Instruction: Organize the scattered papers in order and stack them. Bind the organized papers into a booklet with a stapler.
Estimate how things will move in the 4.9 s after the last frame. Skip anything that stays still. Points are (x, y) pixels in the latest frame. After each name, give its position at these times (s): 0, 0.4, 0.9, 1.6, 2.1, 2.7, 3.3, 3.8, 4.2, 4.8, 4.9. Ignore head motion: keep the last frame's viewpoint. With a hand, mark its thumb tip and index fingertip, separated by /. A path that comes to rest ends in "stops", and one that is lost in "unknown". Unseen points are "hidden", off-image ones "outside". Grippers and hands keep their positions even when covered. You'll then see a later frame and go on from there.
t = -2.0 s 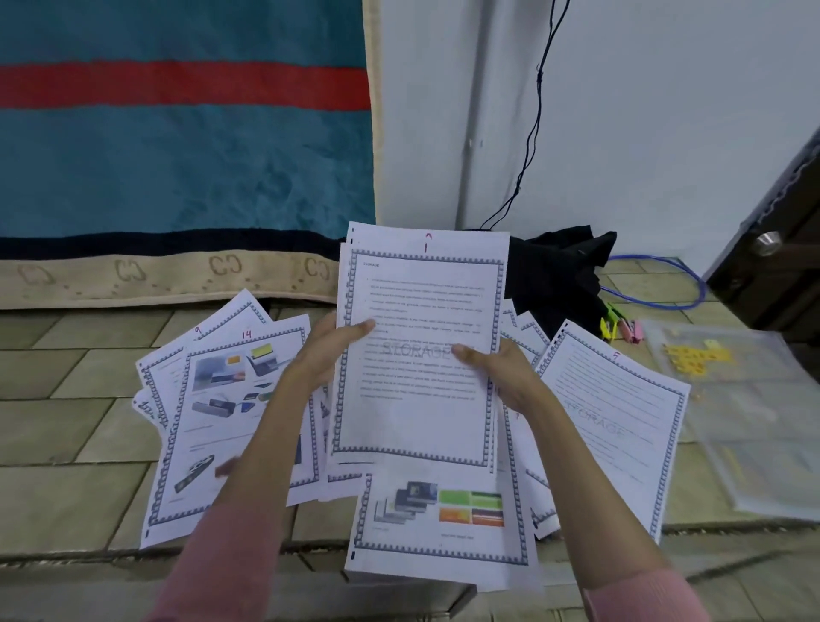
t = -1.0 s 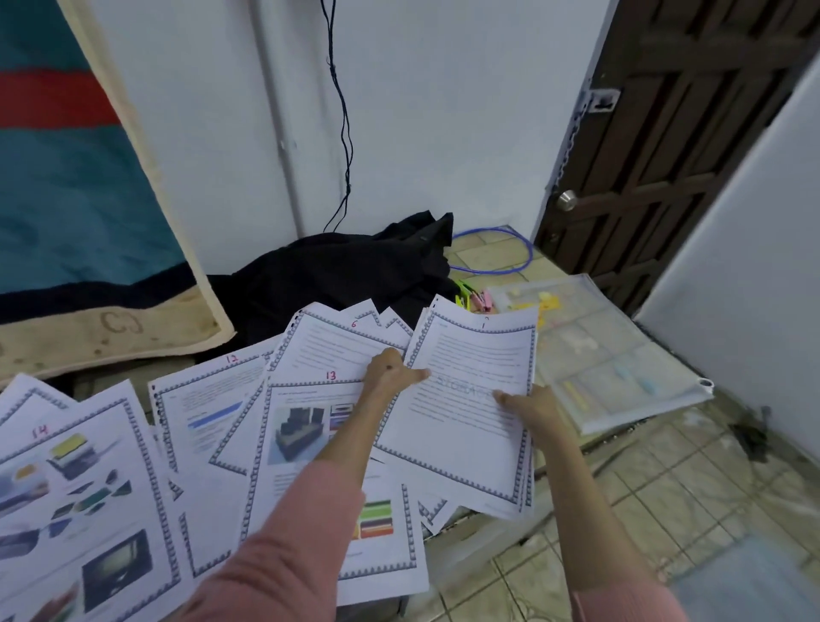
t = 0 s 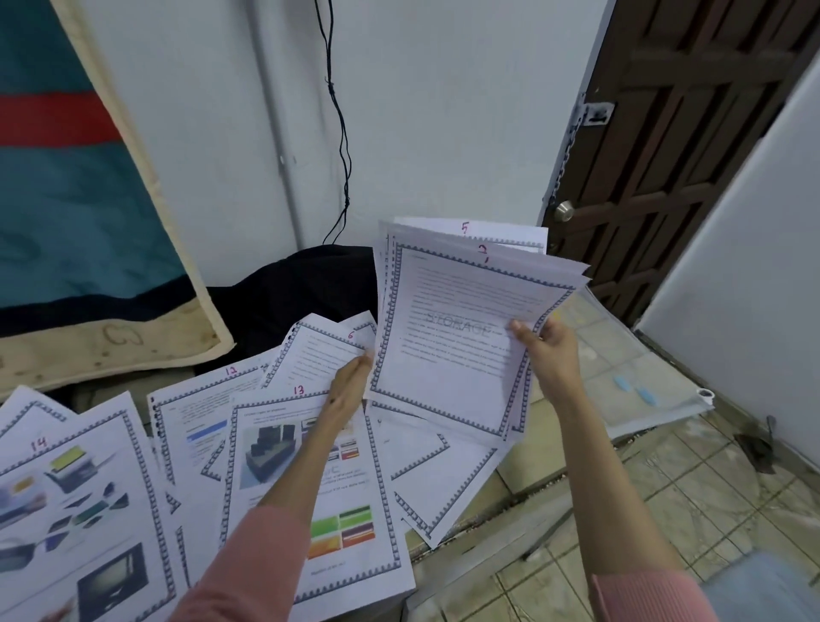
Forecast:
stack of printed pages with page 1 on top: (464, 333) (373, 319) (270, 362) (263, 384) (265, 385) (267, 385) (309, 371) (406, 407) (409, 412) (411, 405) (412, 405)
yellow stapler: (460, 315) (460, 315) (460, 315) (460, 315) (460, 315) (460, 315) (460, 315) (460, 315) (460, 315) (472, 317) (480, 297)
left hand: (374, 345)/(388, 360) (329, 294)/(318, 276) (226, 345)/(180, 327) (246, 401)/(210, 389) (245, 410)/(222, 401) (253, 422)/(219, 426) (257, 355)/(265, 349) (373, 341)/(375, 337) (383, 347)/(356, 358) (382, 353)/(386, 349) (384, 352)/(388, 348)
right hand: (512, 324)/(509, 315) (429, 296)/(425, 281) (322, 343)/(324, 317) (313, 390)/(316, 361) (319, 407)/(321, 376) (318, 408)/(324, 384) (361, 393)/(366, 374) (461, 428)/(460, 413) (477, 326)/(461, 313) (477, 326)/(478, 326) (477, 303)/(472, 304)

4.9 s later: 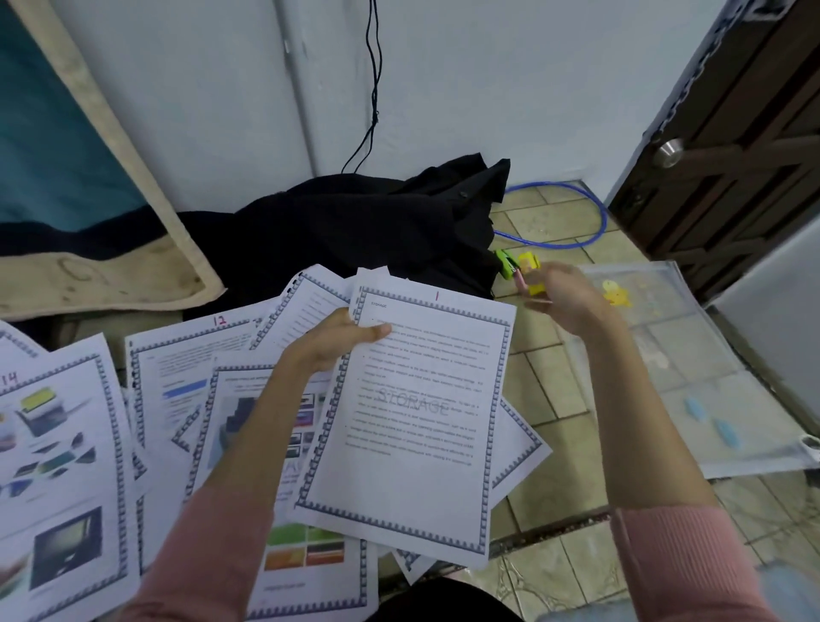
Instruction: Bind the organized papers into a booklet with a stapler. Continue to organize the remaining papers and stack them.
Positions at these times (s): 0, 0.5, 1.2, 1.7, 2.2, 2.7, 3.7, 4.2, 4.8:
stack of printed pages with page 1 on top: (413, 413) (429, 417) (440, 418) (402, 403) (400, 370) (603, 335) (641, 359) stops
yellow stapler: (529, 272) (435, 268) (430, 266) (530, 301) (509, 332) stops
text page numbered 6: (295, 318) (295, 318) (295, 318) (295, 318) (295, 318) (295, 318) (295, 318) (295, 318) (328, 336)
left hand: (393, 330)/(399, 325) (421, 331)/(427, 322) (435, 328)/(437, 323) (392, 325)/(397, 315) (359, 300)/(365, 296) (553, 349)/(559, 313) (376, 358)/(366, 324) (263, 399)/(239, 371) (251, 401)/(232, 372)
right hand: (525, 278)/(518, 279) (407, 288)/(407, 270) (407, 275)/(407, 269) (514, 302)/(517, 292) (460, 375)/(460, 367) (689, 351)/(674, 333) (433, 355)/(438, 324) (288, 432)/(301, 382) (363, 355)/(394, 325)

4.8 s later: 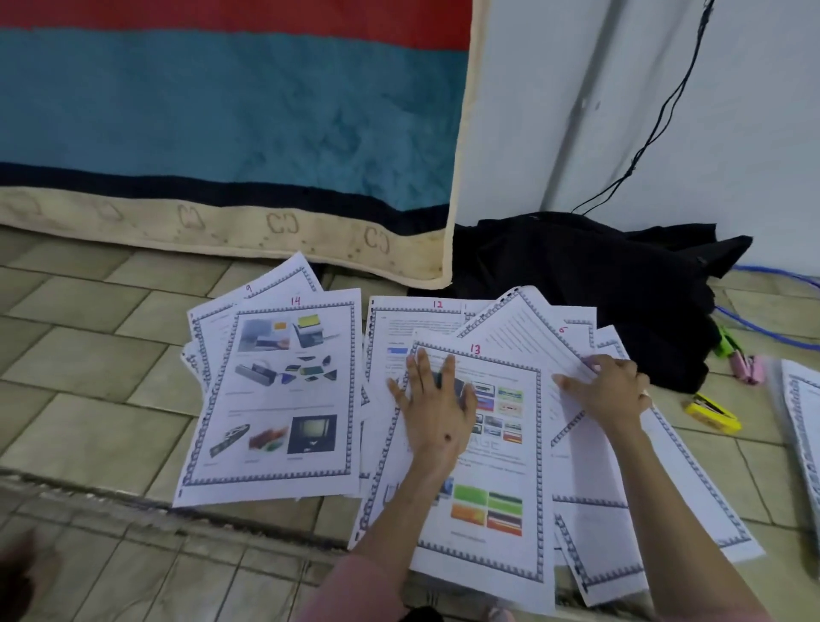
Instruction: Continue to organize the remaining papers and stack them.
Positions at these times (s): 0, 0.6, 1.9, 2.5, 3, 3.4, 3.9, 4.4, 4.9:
text page numbered 6: (528, 349) (547, 363) (506, 415) (493, 414) (498, 414) (504, 417) (504, 417) (504, 417) (535, 413)
picture page numbered 14: (279, 391) (279, 391) (279, 391) (325, 384) (333, 381) (353, 377) (381, 372) (366, 379) (384, 381)
text page numbered 9: (231, 321) (231, 321) (231, 321) (231, 321) (231, 321) (231, 321) (231, 321) (245, 340) (224, 341)
picture page numbered 15: (193, 359) (193, 359) (193, 359) (193, 359) (193, 359) (188, 376) (198, 381) (180, 383) (180, 383)
left hand: (471, 378)/(446, 350) (463, 378)/(422, 353) (356, 338)/(340, 317) (232, 374)/(233, 386) (256, 369)/(247, 373) (215, 360)/(215, 372) (198, 359)/(173, 364) (236, 348)/(227, 362) (335, 368)/(303, 363)
right hand: (556, 378)/(588, 361) (576, 391)/(588, 361) (575, 355)/(580, 327) (544, 374)/(549, 359) (460, 373)/(481, 351) (330, 417)/(348, 375) (367, 409)/(381, 374) (364, 403)/(377, 372) (488, 394)/(509, 367)

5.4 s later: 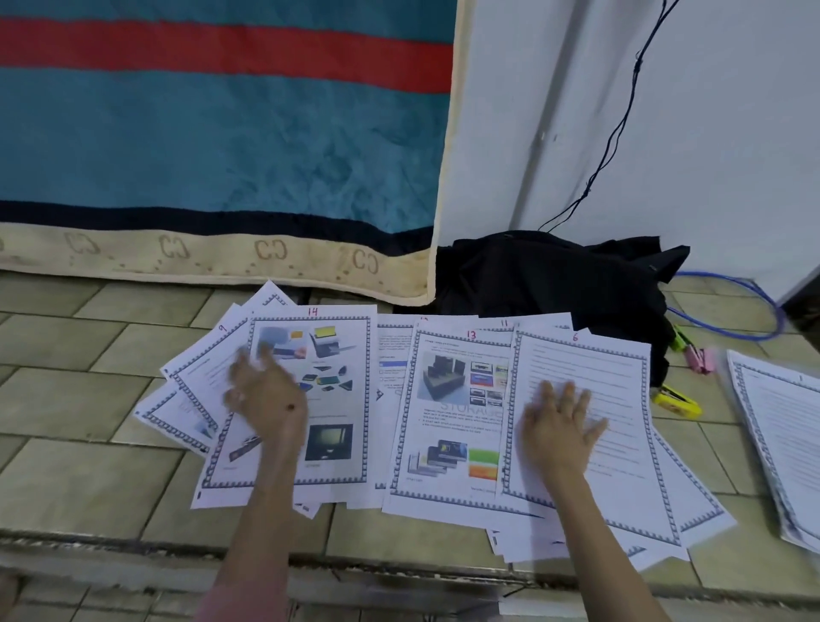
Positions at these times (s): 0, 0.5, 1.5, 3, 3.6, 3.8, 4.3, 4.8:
text page numbered 6: (583, 430) (621, 430) (585, 405) (436, 405) (439, 412) (434, 414) (434, 410) (394, 397)
text page numbered 7: (689, 500) (689, 500) (689, 500) (680, 440) (728, 402) (722, 343) (664, 349) (644, 373)
picture page numbered 13: (455, 423) (494, 442) (470, 446) hidden hidden hidden hidden (491, 457)
left hand: (285, 375)/(261, 349) (407, 385)/(392, 359) (412, 355)/(406, 362) (496, 394)/(465, 360) (439, 359)/(411, 333) (422, 367)/(376, 339) (402, 336)/(403, 330) (360, 320)/(357, 312)
right hand: (533, 402)/(550, 377) (494, 435)/(483, 409) (644, 404)/(642, 405) (696, 412)/(701, 399) (792, 370)/(790, 373) (803, 309)/(800, 310) (775, 326)/(762, 314) (744, 313)/(746, 316)

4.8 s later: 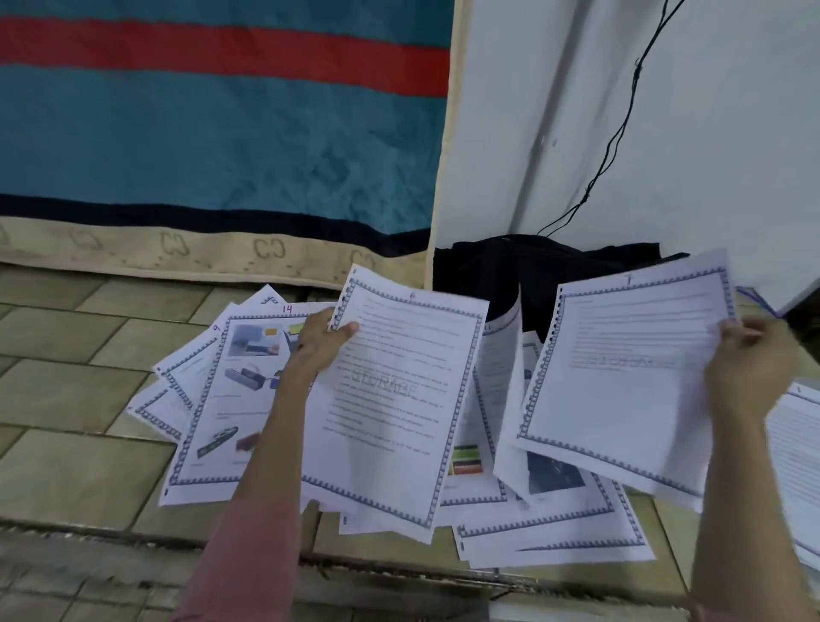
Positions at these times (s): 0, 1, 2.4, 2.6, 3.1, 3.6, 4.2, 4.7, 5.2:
text page numbered 6: (384, 398) (449, 321) (387, 415) (381, 414) (446, 427) (447, 429) (486, 400) (561, 405) (588, 418)
text page numbered 7: (628, 378) (549, 454) hidden hidden (365, 452) (416, 543) (455, 515) (534, 533) (550, 541)
picture page numbered 14: (243, 398) (243, 398) (243, 398) (243, 398) (243, 398) (243, 398) (243, 398) (273, 399) (312, 367)
text page numbered 9: (196, 368) (196, 368) (243, 355) (243, 368) (256, 366) (268, 364) (257, 356) (377, 402) (377, 402)
left hand: (355, 320)/(353, 312) (395, 227)/(399, 216) (253, 370)/(256, 369) (223, 393)/(198, 387) unknown
right hand: (737, 322)/(740, 324) (572, 376)/(581, 375) (451, 376)/(450, 383) (447, 386)/(460, 397) (502, 391)/(498, 381) (494, 394)/(499, 376) (533, 377)/(524, 369) (608, 402)/(606, 398) (639, 420)/(638, 412)

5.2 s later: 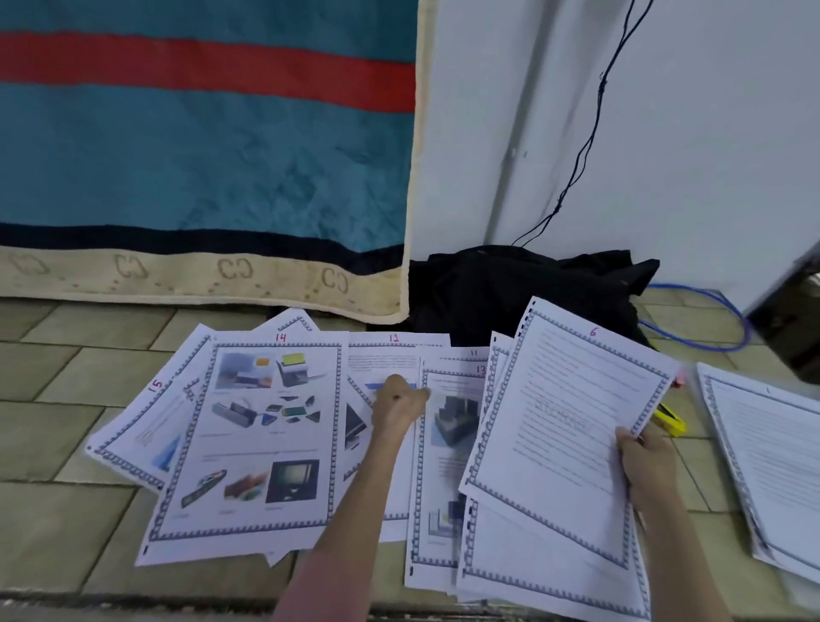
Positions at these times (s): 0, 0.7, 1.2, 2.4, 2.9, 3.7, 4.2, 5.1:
text page numbered 6: (570, 430) (578, 417) (584, 409) (445, 435) (449, 420) (432, 427) (427, 424) (439, 436)
text page numbered 7: (538, 558) (520, 545) (500, 511) (431, 560) (414, 543) (416, 558) (414, 557) (403, 557)
picture page numbered 13: (446, 462) (427, 441) (312, 458) (274, 453) stops
picture page numbered 8: hidden hidden hidden (553, 488) (553, 488) (553, 488) (560, 474) (627, 382)
left hand: (427, 387)/(409, 394) (378, 364)/(380, 361) (403, 388)/(404, 369) (377, 368)/(346, 350) (382, 363)/(383, 380) (390, 402)/(380, 391) (387, 398)/(382, 386) (394, 407)/(390, 388)
right hand: (620, 430)/(618, 421) (634, 431)/(629, 425) (637, 433)/(632, 430) (509, 412)/(509, 408) (503, 411)/(506, 420) (661, 384)/(663, 383) (543, 393)/(561, 391) (692, 345)/(681, 347)

